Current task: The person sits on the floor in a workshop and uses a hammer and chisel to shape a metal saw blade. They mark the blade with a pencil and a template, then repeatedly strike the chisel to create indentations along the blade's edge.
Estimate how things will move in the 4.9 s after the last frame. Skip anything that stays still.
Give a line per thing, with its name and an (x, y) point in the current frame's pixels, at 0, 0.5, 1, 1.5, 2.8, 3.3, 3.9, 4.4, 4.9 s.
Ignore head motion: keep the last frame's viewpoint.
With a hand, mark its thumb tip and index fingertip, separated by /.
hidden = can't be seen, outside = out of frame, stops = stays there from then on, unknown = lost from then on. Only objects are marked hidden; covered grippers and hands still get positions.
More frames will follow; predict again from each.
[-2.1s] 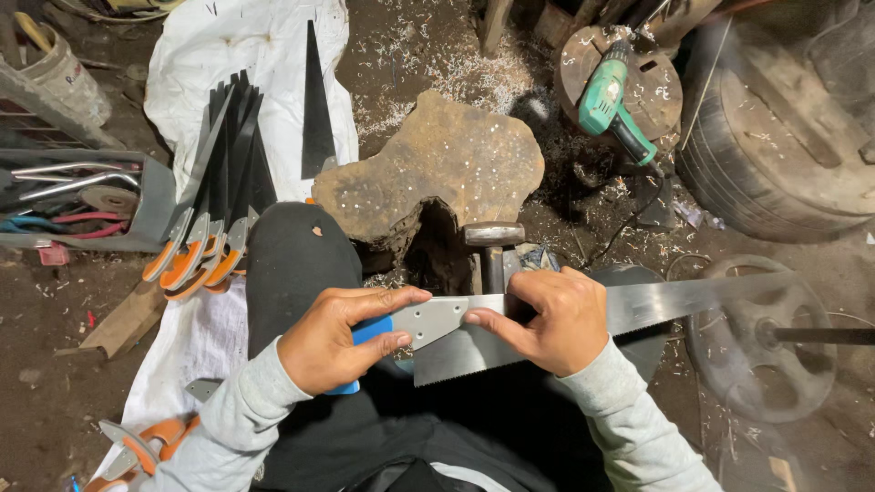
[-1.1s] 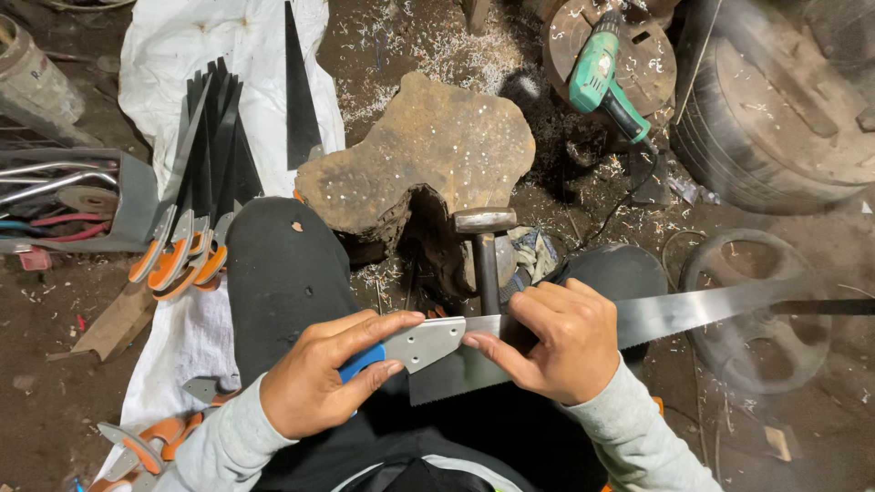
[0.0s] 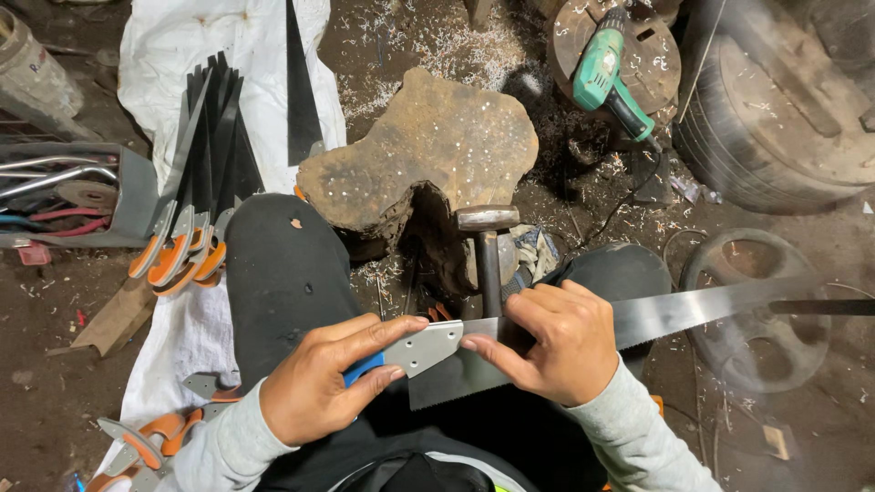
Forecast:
silver saw blade: (621, 324) (617, 321) (612, 312) (555, 135) (387, 72) (414, 37) (534, 127) (567, 251) (557, 248)
blue and grey saw handle: (379, 359) (378, 358) (378, 352) (334, 283) (321, 226) (333, 221) (353, 232) (349, 266) (356, 237)
yellow pencil: hidden hidden hidden hidden hidden hidden (651, 279) (490, 257) (525, 231)
left hand: (394, 375)/(421, 316) (393, 373)/(417, 315) (397, 369)/(419, 304) (376, 261)/(397, 260) (335, 195)/(348, 202) (351, 186)/(361, 187) (395, 211)/(409, 213) (403, 267)/(418, 267) (387, 252)/(403, 241)
right hand: (467, 343)/(528, 334) (465, 341)/(525, 334) (465, 334)/(524, 325) (460, 211)/(491, 186) (357, 331)/(355, 308) (355, 315)/(346, 289) (635, 262)/(576, 274) (452, 232)/(481, 242) (507, 196)/(516, 177)

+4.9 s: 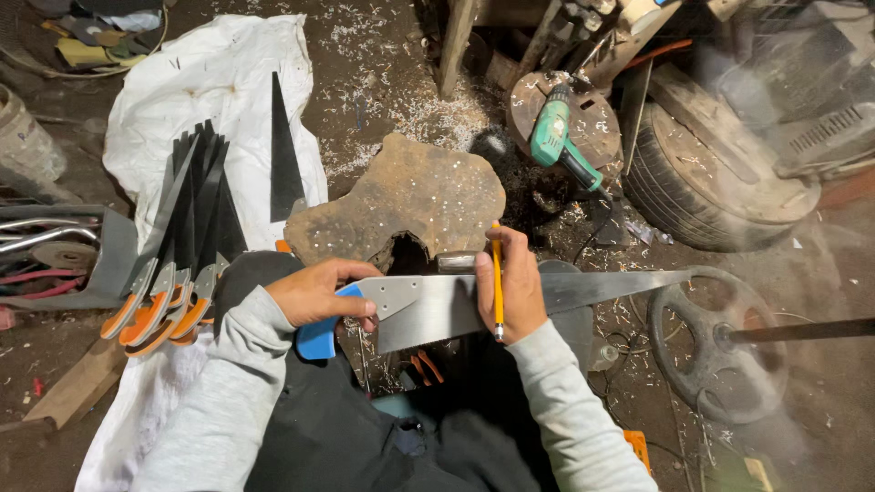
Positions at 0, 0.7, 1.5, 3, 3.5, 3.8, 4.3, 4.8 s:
blue and grey saw handle: (344, 298) (350, 336) (349, 322) stops
yellow pencil: (498, 283) (493, 296) (465, 288) (440, 333) (443, 321) (451, 321) (410, 291) (424, 285)
left hand: (374, 310)/(388, 299) (383, 335)/(394, 322) (379, 327)/(399, 312) stops
right hand: (479, 254)/(485, 237) (472, 262)/(486, 271) (439, 297)/(442, 292) (438, 339)/(419, 311) (428, 337)/(414, 312) (418, 325)/(417, 316) (386, 313)/(399, 310) (397, 314)/(402, 307)

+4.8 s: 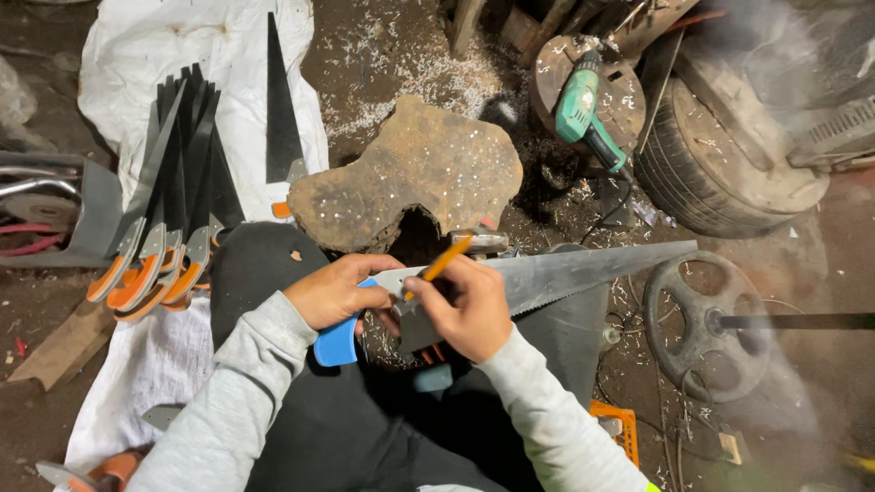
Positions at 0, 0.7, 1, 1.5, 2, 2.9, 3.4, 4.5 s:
blue and grey saw handle: (361, 290) (362, 288) (364, 289) (368, 288) (365, 291) (367, 291) (365, 293) (356, 203)
yellow pencil: (446, 258) (400, 308) (453, 267) (500, 259) (422, 253) (469, 281) (491, 288) (520, 266)
left hand: (390, 301)/(411, 285) (386, 298)/(410, 279) (392, 300)/(412, 287) (397, 299)/(415, 284) (385, 304)/(411, 288) (394, 301)/(414, 287) (394, 304)/(415, 289) (364, 195)/(362, 180)
right hand: (415, 287)/(420, 280) (398, 311)/(404, 303) (414, 294)/(418, 283) (453, 274)/(452, 263) (398, 273)/(414, 269) (421, 280)/(436, 278) (471, 269)/(470, 261) (492, 237)/(509, 242)

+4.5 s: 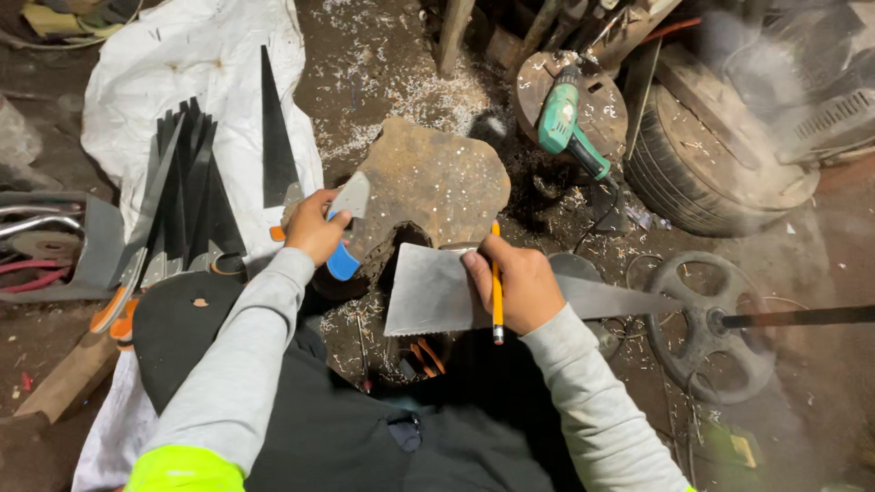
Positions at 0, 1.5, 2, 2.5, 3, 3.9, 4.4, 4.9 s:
blue and grey saw handle: (335, 225) (311, 227) stops
yellow pencil: (496, 283) (503, 285) (506, 287) (506, 287) (482, 301) (480, 298) (499, 271) (483, 275)
left hand: (344, 216)/(341, 201) (427, 308)/(434, 308) (430, 311)/(433, 316) (429, 311)/(432, 313) (429, 307)/(437, 314) (432, 299)/(435, 312) (431, 316)/(434, 316) (429, 322)/(439, 320)
right hand: (466, 255)/(484, 259) (442, 268)/(447, 264) (443, 270)/(449, 266) (444, 270)/(449, 266) (425, 292)/(427, 285) (422, 285)/(424, 279) (437, 263)/(443, 257) (422, 266)/(425, 259)

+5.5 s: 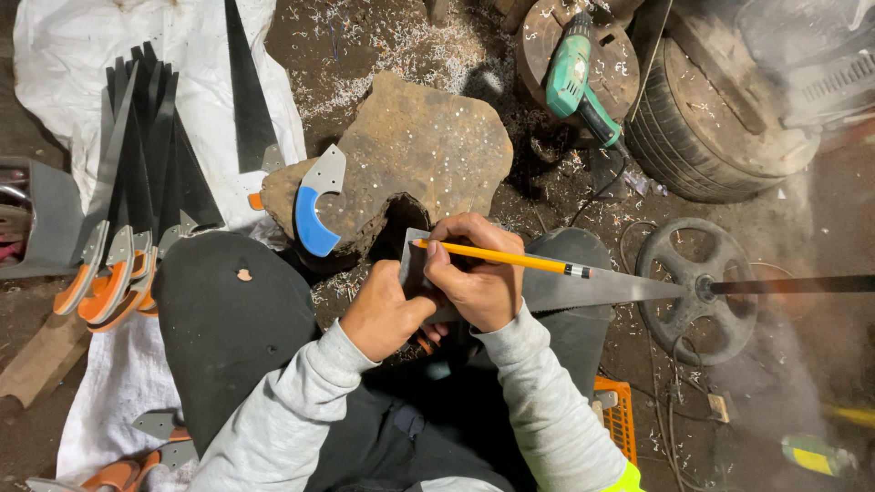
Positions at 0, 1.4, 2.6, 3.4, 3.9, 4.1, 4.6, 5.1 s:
silver saw blade: (541, 286) outside outside (311, 182) (295, 191) (302, 191) (300, 205) (307, 206)
blue and grey saw handle: (306, 201) (306, 201) (296, 191) (436, 117) stops
yellow pencil: (499, 257) (533, 101) (340, 336) stops
small sledge hammer: (475, 223) (475, 223) (475, 223) (473, 233) (595, 238) (679, 280) (560, 268) (575, 321)
left hand: (438, 300)/(446, 301) (491, 175)/(414, 68) (185, 188)/(15, 126) (321, 211)/(328, 141) (330, 216)/(364, 170) (332, 229)/(363, 169) (345, 234)/(361, 181) (379, 323)/(377, 312)
right hand: (432, 246)/(436, 238) outside (282, 240)/(279, 211) (445, 292)/(486, 257) (526, 292)/(538, 280) (572, 267)/(573, 272) (507, 248)/(505, 239) (521, 300)/(526, 290)

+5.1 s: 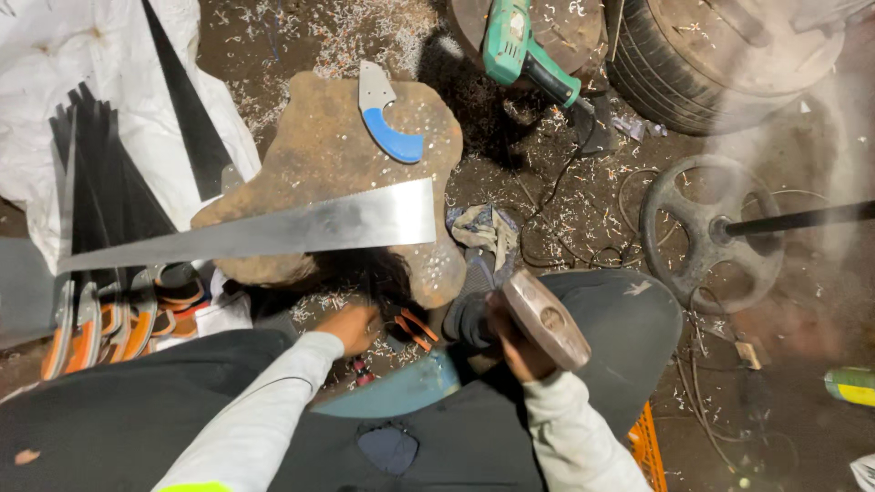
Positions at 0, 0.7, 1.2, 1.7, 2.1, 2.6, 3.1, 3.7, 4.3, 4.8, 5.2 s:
silver saw blade: (267, 234) (267, 234) (267, 234) (266, 227) (276, 236) (292, 250) (292, 250) (270, 249) stops
small sledge hammer: (541, 323) (542, 241) (564, 262) (562, 281) (561, 281) (562, 283) (566, 286) (544, 279) (540, 285) (547, 283) (548, 284)
dark steel chisel: hidden hidden hidden (363, 230) (376, 248) (369, 203) (420, 187) (366, 248) (388, 198) (404, 194) (394, 192)
left hand: (373, 334)/(370, 323) (381, 295)/(368, 294) (366, 351)/(363, 341) (372, 252)/(344, 181) (376, 271)/(369, 206) (392, 211)/(384, 228) (446, 174)/(434, 213) (364, 270)/(359, 205) (414, 191)/(405, 227) (424, 166)/(421, 215) (411, 164)/(405, 207)
right hand: (500, 295)/(505, 283) (496, 270)/(499, 279) (505, 268)/(504, 291) (502, 272)/(497, 289) (502, 272)/(496, 290) (501, 275)/(503, 289) (500, 281)/(503, 294) (488, 285)/(484, 285) (483, 286)/(488, 298) (490, 285)/(498, 298) (490, 284)/(496, 297)

